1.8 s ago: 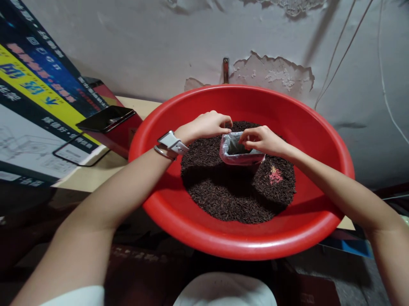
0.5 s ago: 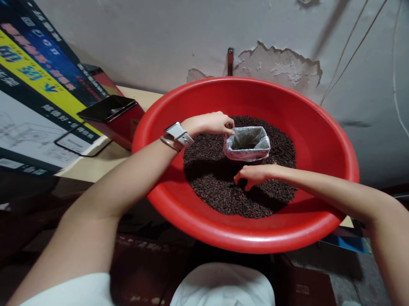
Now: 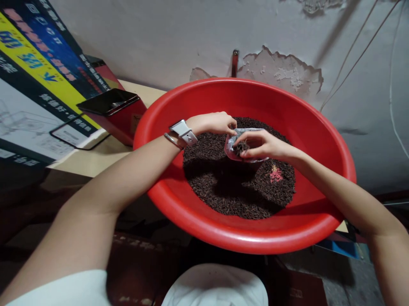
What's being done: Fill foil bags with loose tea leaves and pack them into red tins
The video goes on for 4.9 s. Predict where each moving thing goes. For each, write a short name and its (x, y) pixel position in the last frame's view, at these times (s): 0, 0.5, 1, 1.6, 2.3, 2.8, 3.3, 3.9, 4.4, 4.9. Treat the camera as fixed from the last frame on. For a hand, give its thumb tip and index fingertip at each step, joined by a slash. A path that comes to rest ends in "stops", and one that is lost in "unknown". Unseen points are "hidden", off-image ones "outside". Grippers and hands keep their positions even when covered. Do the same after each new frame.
red tin lined with foil bag: (247, 146) (247, 147) (249, 145) (249, 150) (252, 161) (252, 162) (252, 160) (251, 160) (251, 156) (247, 158)
handful of dark tea leaves: hidden hidden hidden hidden hidden hidden hidden hidden (235, 183) (246, 163)
left hand: (237, 135)/(236, 132) (236, 135)/(235, 133) (236, 136)/(236, 132) (240, 137)/(234, 138) (242, 149)/(231, 146) (242, 150)/(231, 147) (242, 148)/(232, 145) stops
right hand: (242, 156)/(234, 148) (246, 136)/(241, 131) (255, 220)/(225, 203) (242, 171)/(231, 165) (244, 213)/(224, 198) (261, 220)/(248, 186) unknown

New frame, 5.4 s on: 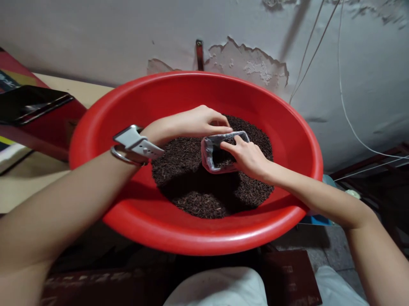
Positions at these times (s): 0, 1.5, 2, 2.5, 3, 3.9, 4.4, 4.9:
left hand: (232, 136)/(227, 136) (239, 149)/(242, 148) (238, 154)/(241, 148) (239, 154)/(241, 149) (236, 132)/(236, 130) (226, 133)/(227, 134) stops
right hand: (231, 158)/(218, 145) (225, 154)/(221, 153) (227, 155)/(216, 151) (227, 154)/(214, 151) (227, 154)/(219, 150) (223, 219)/(202, 203) (224, 221)/(207, 201) (227, 220)/(213, 201)

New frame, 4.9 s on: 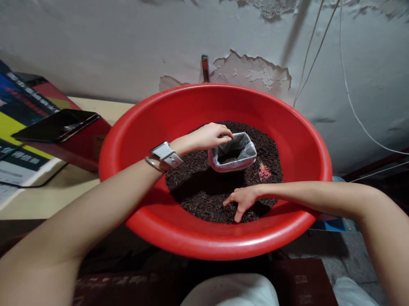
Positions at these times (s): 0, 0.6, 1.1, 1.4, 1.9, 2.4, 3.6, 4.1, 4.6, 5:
handful of dark tea leaves: hidden hidden hidden hidden hidden hidden (238, 142) (234, 152) hidden hidden
right hand: (236, 225)/(222, 205) (230, 152)/(227, 140) (219, 188)/(213, 185) (236, 214)/(220, 188) (233, 207)/(234, 187) (231, 220)/(219, 206) (228, 147)/(232, 138) (233, 157)/(229, 150) (236, 150)/(229, 148) (233, 217)/(196, 209)

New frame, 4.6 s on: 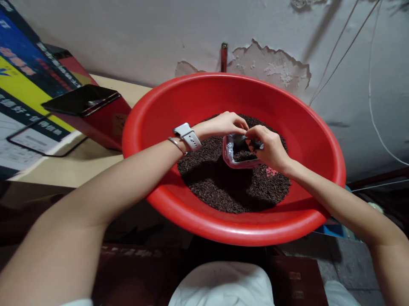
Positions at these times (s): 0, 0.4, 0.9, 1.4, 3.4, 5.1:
left hand: (246, 133)/(248, 133) (246, 134)/(250, 134) (245, 133)/(249, 132) (244, 132)/(248, 131) (238, 129)/(245, 133) (233, 110)/(233, 116)
right hand: (250, 143)/(244, 140) (239, 208)/(205, 196) (237, 211)/(211, 196) (282, 175)/(264, 172) unknown

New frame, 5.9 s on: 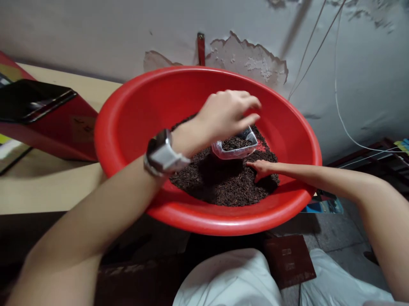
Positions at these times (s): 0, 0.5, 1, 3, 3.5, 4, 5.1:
left hand: (257, 116)/(259, 114) (343, 263)/(332, 276) (237, 117)/(242, 111) unknown

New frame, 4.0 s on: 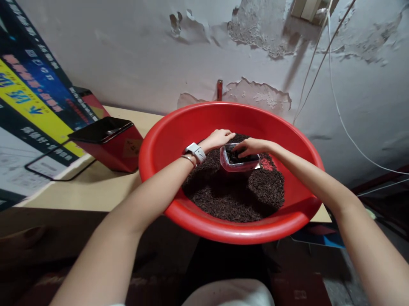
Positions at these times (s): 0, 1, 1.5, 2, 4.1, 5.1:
handful of dark tea leaves: hidden hidden (262, 202) (257, 141) hidden hidden
handful of dark tea leaves: hidden hidden hidden hidden (277, 193) (245, 133)
left hand: (235, 134)/(233, 139) (271, 208)/(262, 187) (263, 218)/(267, 199) (265, 151)/(264, 142) (271, 208)/(281, 191) (254, 145)/(251, 134)
right hand: (241, 156)/(235, 155) (268, 141)/(263, 141) (265, 144)/(260, 145) (266, 144)/(262, 145) (264, 149)/(260, 150) (272, 152)/(266, 150)

